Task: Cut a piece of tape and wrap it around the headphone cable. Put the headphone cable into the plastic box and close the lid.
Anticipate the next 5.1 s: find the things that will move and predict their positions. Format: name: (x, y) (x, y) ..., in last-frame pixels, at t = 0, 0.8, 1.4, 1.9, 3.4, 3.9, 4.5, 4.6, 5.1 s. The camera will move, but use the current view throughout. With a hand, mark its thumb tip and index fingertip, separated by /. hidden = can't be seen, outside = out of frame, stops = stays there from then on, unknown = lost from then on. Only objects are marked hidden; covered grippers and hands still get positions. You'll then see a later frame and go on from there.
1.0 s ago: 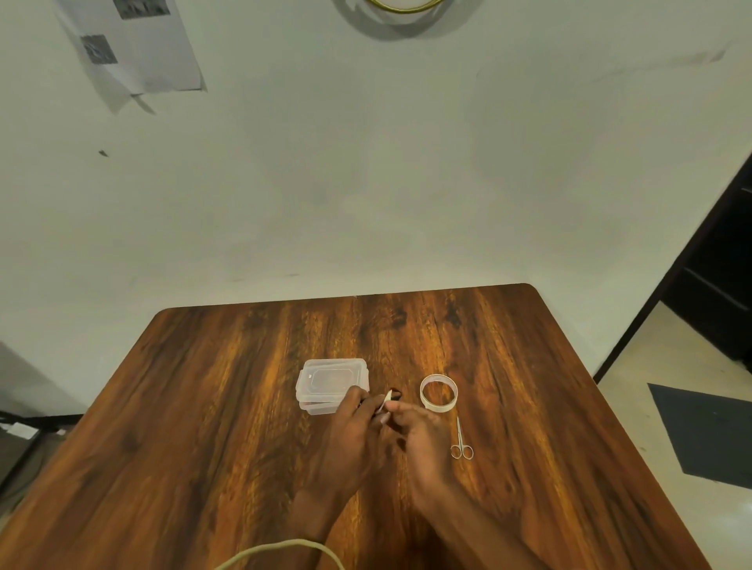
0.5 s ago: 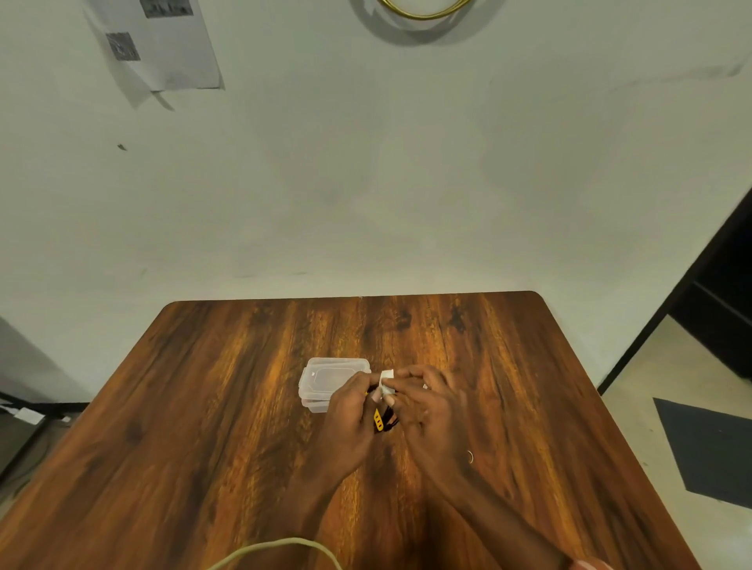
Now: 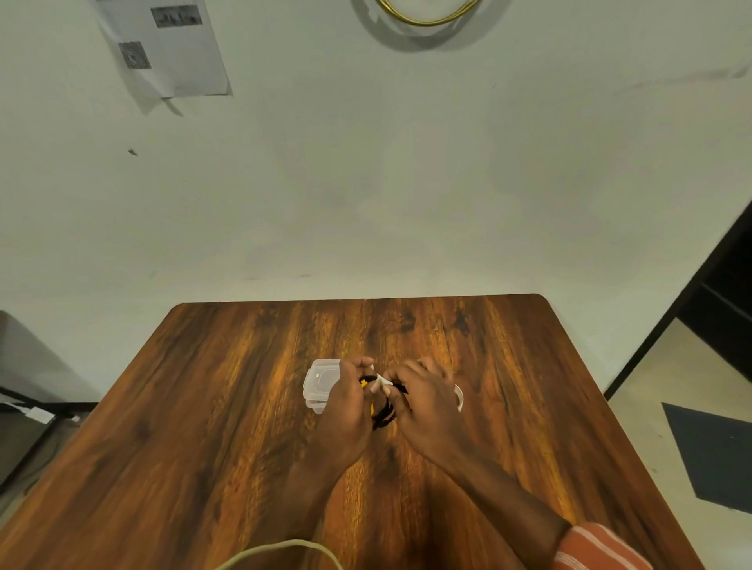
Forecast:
coiled black headphone cable: (382, 404) (347, 401) (348, 392) (388, 442) (363, 441) (367, 432) stops
clear plastic box: (325, 394) (325, 394) (334, 381) (361, 432) (372, 444) stops
clear plastic lid: (325, 381) (325, 381) (335, 368) (361, 417) (276, 432) (358, 402) (371, 434) stops
left hand: (374, 382)/(375, 364) (336, 369)/(350, 376) (315, 373)/(313, 374) (331, 426)/(330, 426) (237, 456)/(233, 454) (321, 406)/(324, 402) (333, 437)/(332, 435) (332, 441)/(333, 438) (335, 444)/(331, 449)
right hand: (386, 381)/(381, 379) (357, 383)/(345, 395) (359, 384)/(354, 377) (400, 437)/(386, 439) (378, 423)/(385, 424) (409, 399)/(395, 408) (403, 442)/(404, 431) (404, 442)/(404, 433) (408, 441)/(414, 441)

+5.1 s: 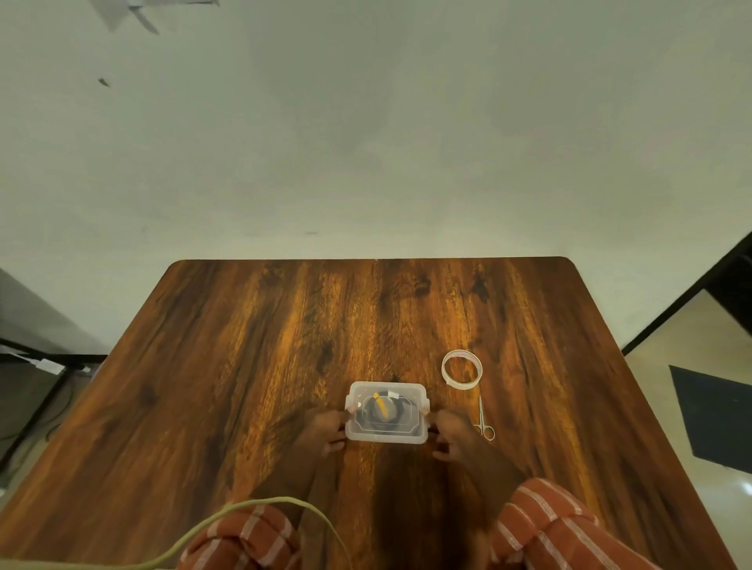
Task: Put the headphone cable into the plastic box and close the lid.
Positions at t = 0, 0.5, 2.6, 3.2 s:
white tape roll: (462, 369) (462, 369) (368, 396) (368, 396)
small metal scissors: (482, 422) (482, 422) (484, 417) (407, 404)
left hand: (349, 415)/(345, 420) (349, 410)/(349, 418) (355, 405)/(354, 402) (351, 401)/(353, 396)
right hand: (425, 415)/(431, 414) (423, 402)/(421, 403) (477, 426)/(485, 422) (414, 403)/(416, 404)

